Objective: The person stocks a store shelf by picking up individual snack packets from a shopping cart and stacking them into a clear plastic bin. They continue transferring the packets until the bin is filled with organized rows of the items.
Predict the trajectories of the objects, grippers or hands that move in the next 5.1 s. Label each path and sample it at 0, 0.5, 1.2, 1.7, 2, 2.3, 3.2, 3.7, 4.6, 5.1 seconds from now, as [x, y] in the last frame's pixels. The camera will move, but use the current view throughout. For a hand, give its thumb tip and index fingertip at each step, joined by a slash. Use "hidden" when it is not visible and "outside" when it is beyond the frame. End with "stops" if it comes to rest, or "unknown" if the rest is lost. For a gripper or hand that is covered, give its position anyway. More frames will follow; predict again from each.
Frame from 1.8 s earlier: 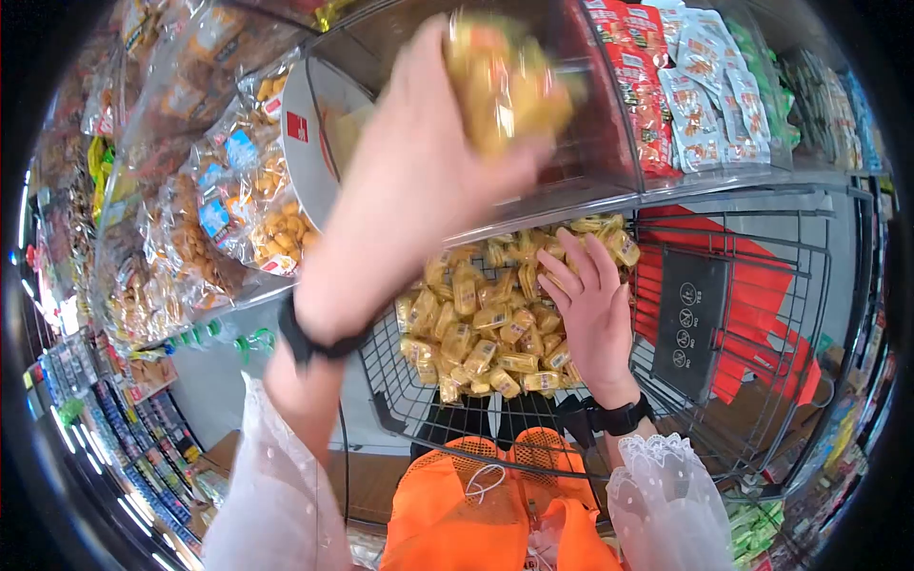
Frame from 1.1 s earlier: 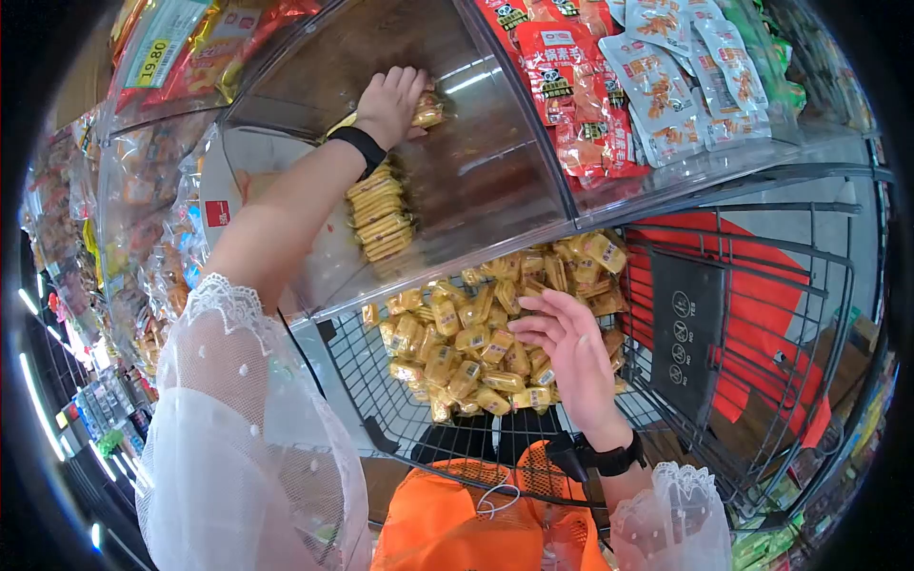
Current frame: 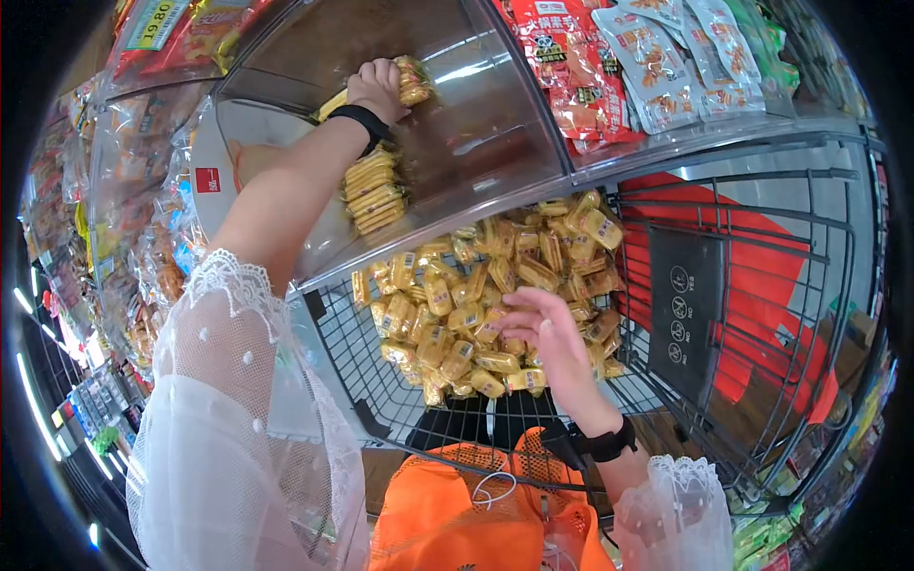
stack of yellow snack packets: hidden hidden [480, 314] [439, 305] [439, 303] [450, 293] [437, 302] [435, 310] [441, 117] [433, 125]
left hand: [405, 109]/[389, 63] [400, 108]/[377, 61] [492, 313]/[502, 310] [405, 287]/[440, 281] [410, 290]/[438, 279] [419, 285]/[449, 274] [429, 300]/[442, 287] [439, 325]/[434, 294] [434, 137]/[433, 86] [441, 143]/[465, 98]
right hand: [540, 323]/[523, 290] [592, 248]/[614, 220] [500, 334]/[499, 307] [542, 212]/[558, 203] [518, 261]/[529, 252] [472, 303]/[472, 292] [546, 230]/[556, 226] [426, 341]/[451, 289] [551, 354]/[563, 267] [540, 333]/[545, 253]

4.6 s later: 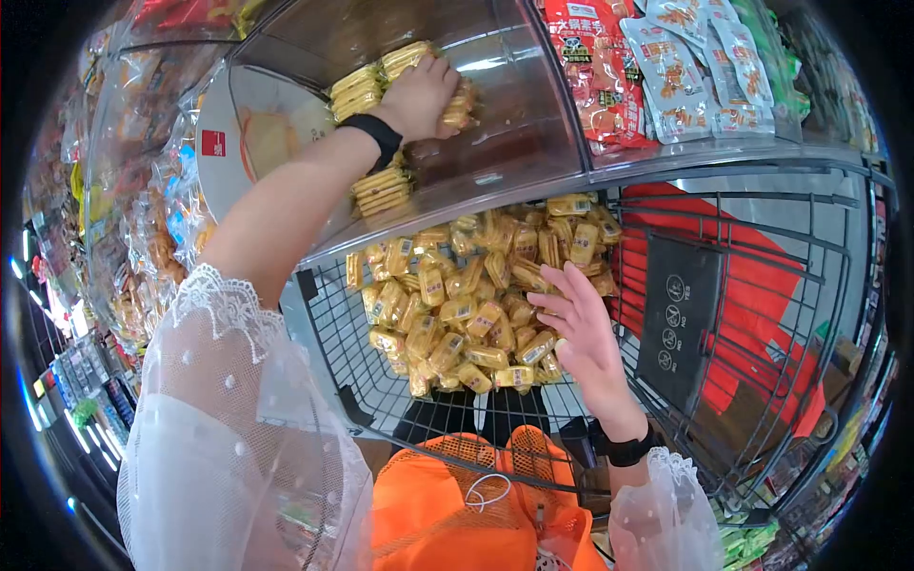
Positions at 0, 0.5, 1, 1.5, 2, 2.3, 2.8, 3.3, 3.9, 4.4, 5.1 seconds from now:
stack of yellow snack packets: [456, 106] [447, 113] [433, 117] [435, 117] [436, 116] [437, 115] [425, 115] stops
stack of yellow snack packets: hidden hidden hidden hidden hidden hidden hidden [463, 296] [456, 311] [447, 298] [438, 289]
left hand: [446, 125]/[452, 74] [453, 132]/[482, 89] [434, 140]/[455, 105] [466, 91]/[452, 51] [480, 127]/[489, 79] [418, 144]/[463, 106] [538, 246]/[583, 210] [471, 294]/[468, 274] [450, 289]/[466, 299] [434, 274]/[461, 278] [429, 282]/[429, 276]
right hand: [555, 348]/[572, 263] [546, 326]/[555, 248] [544, 324]/[550, 253] [510, 334]/[511, 262] [518, 330]/[520, 272] [556, 292]/[578, 262] [577, 257]/[581, 241] [532, 283]/[541, 263] [475, 328]/[464, 307] [467, 293]/[473, 288] [531, 256]/[527, 232]

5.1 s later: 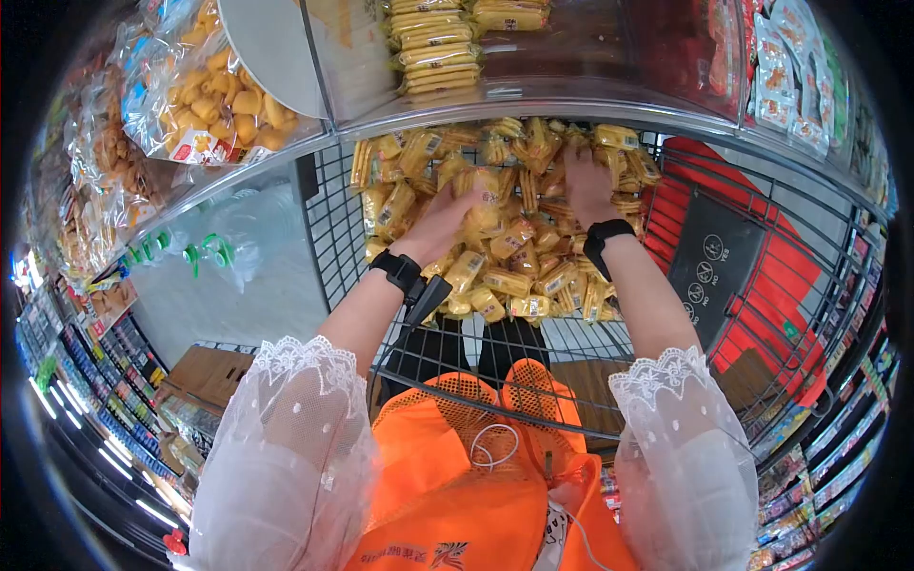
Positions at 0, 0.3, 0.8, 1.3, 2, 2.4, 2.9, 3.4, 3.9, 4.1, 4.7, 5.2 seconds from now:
stack of yellow snack packets: [481, 198] [473, 196] [500, 211] [596, 213] [546, 48] [534, 57] [517, 50] stops
left hand: [488, 188]/[468, 182] [482, 187]/[477, 170] [489, 192]/[472, 178] [601, 283]/[601, 105] [546, 74]/[571, 10] [510, 66]/[553, 10] [527, 70]/[575, 65] [534, 19]/outside outside outside [582, 276]/[582, 250] [524, 173]/[542, 177]
right hand: [573, 180]/[573, 154] [575, 189]/[593, 182] [517, 225]/[512, 219] [574, 273]/[581, 219] [653, 279]/[659, 240] [657, 289]/[668, 242] [647, 277]/[653, 232] [624, 275]/[625, 235] [636, 275]/[638, 238] [660, 256]/[673, 223] [621, 161]/[625, 144] [558, 213]/[554, 202]

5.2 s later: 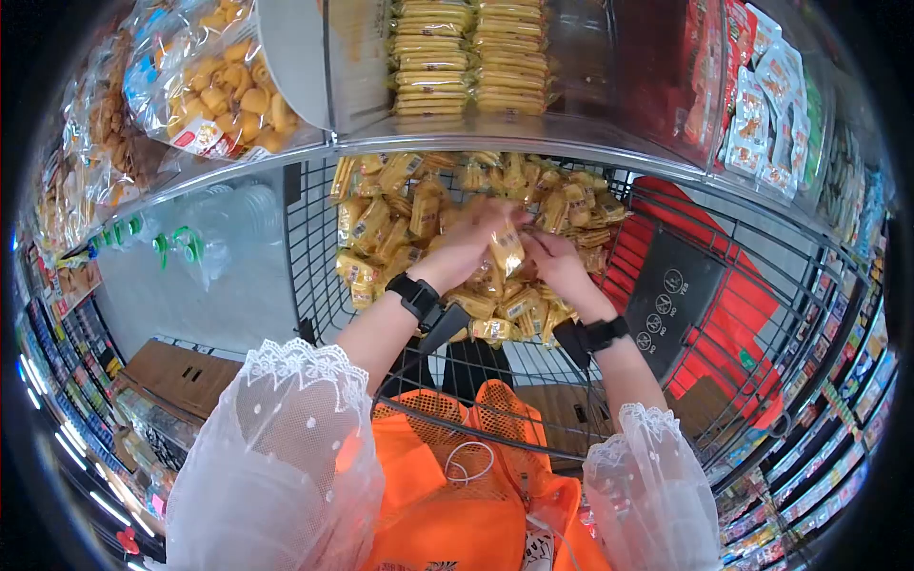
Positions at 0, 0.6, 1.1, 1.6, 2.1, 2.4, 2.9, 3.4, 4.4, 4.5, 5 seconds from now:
stack of yellow snack packets: [504, 246] [433, 224] [456, 257] [423, 228] [463, 238] [484, 246] outside [599, 11] [589, 10] stops
left hand: [501, 202]/[517, 207] [425, 207]/[446, 204] [455, 241]/[468, 236] [419, 222]/[422, 213] [447, 228]/[452, 210] [507, 297]/[457, 202] [615, 10]/outside [581, 24]/outside [686, 162]/[686, 143] [647, 270]/[650, 260] [432, 263]/[425, 237]
right hand: [528, 242]/[525, 231] [514, 197]/[521, 188] [468, 237]/[468, 221] [473, 182]/[495, 175] [476, 257]/[474, 248] [502, 303]/[516, 248] [642, 361]/[678, 288] [640, 346]/[662, 277] [531, 253]/[537, 208] [510, 237]/[528, 188] [535, 216]/[541, 211]

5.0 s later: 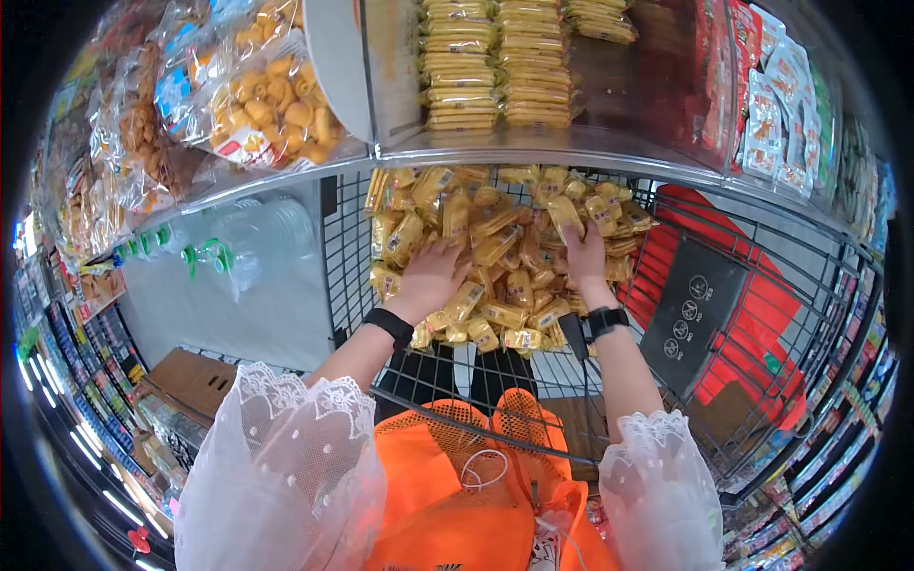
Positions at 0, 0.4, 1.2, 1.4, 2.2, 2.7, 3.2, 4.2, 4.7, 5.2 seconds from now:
stack of yellow snack packets: hidden [448, 244] [450, 232] [456, 231] [473, 254] [460, 226] [495, 285] [718, 196] [656, 30] [628, 63]
left hand: [466, 274]/[458, 249] [436, 215]/[459, 217] [427, 208]/[457, 212] [431, 208]/[461, 210] [473, 253]/[479, 242] [456, 235]/[451, 218] [486, 270]/[498, 249] [694, 254]/[679, 129] [647, 61]/outside [607, 82]/[643, 36]
right hand: [564, 226]/[569, 221] [494, 278]/[482, 244] [502, 209]/[510, 204] [524, 208]/[525, 207] [510, 221]/[522, 205] [545, 227]/[553, 211] [505, 280]/[479, 250] [750, 235]/[761, 171] [813, 224]/[786, 141] [747, 260]/[764, 184]

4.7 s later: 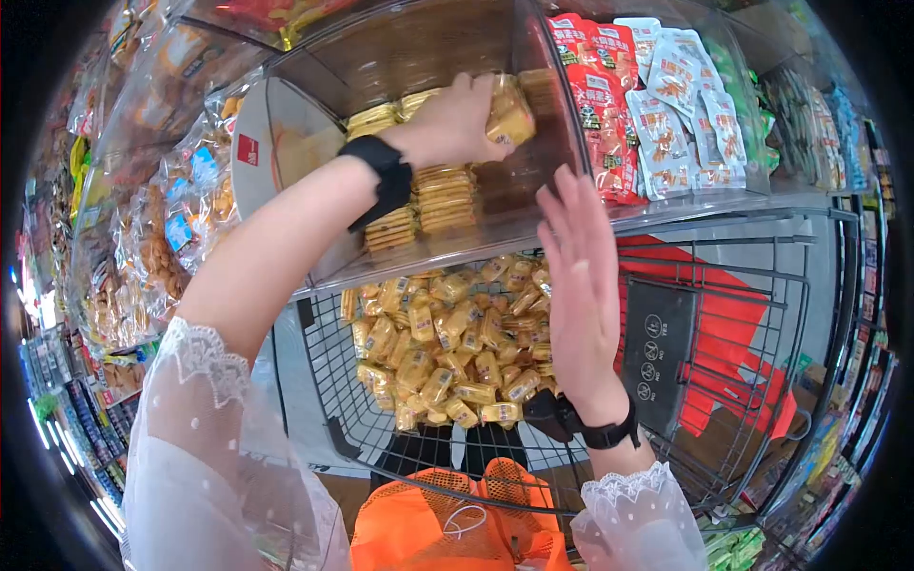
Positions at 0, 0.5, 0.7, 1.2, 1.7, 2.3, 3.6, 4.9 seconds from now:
stack of yellow snack packets: [506, 111] [518, 142] [518, 143] [518, 141] [522, 155] [519, 169] [517, 152] [521, 157]
left hand: [503, 146]/[490, 78] [505, 168]/[524, 111] [506, 169]/[518, 104] [510, 181]/[517, 116] [498, 161]/[510, 150] [497, 185]/[515, 168] [492, 163]/[502, 132] [502, 178]/[516, 125]
right hand: [586, 251]/[587, 172] [587, 303]/[602, 220] [581, 305]/[594, 227] [557, 324]/[566, 257] [571, 290]/[579, 270] [535, 279]/[563, 260] [538, 288]/[563, 262] [540, 287]/[561, 262]

